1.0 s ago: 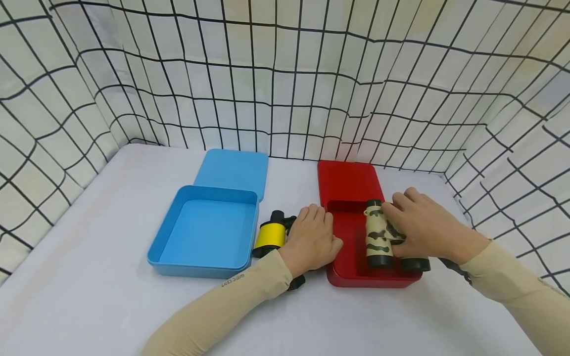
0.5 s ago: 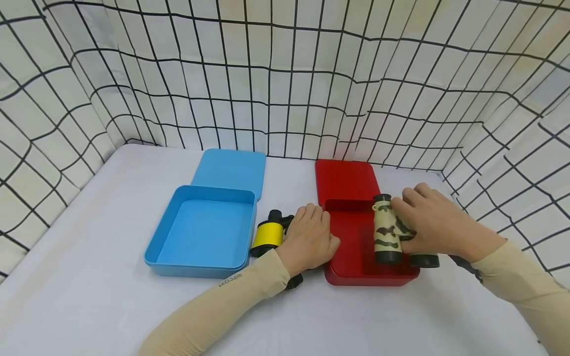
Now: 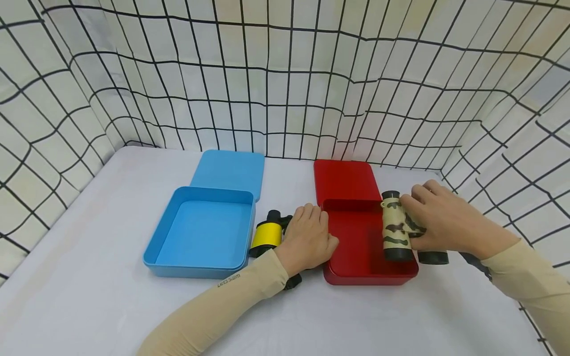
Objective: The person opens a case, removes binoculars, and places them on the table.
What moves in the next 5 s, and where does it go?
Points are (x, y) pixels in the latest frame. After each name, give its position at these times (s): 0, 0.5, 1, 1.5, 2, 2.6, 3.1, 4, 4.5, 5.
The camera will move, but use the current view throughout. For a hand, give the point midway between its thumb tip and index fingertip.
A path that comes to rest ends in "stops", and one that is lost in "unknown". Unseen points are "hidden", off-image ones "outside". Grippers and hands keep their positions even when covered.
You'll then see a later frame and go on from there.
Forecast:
camouflage binoculars: (412, 227) (425, 226) (437, 226) (439, 229) (448, 228) (446, 234) (442, 241) (433, 239) stops
right hand: (392, 226) (405, 224) (416, 224) (419, 228) (428, 226) (426, 233) (421, 239) (411, 237) stops

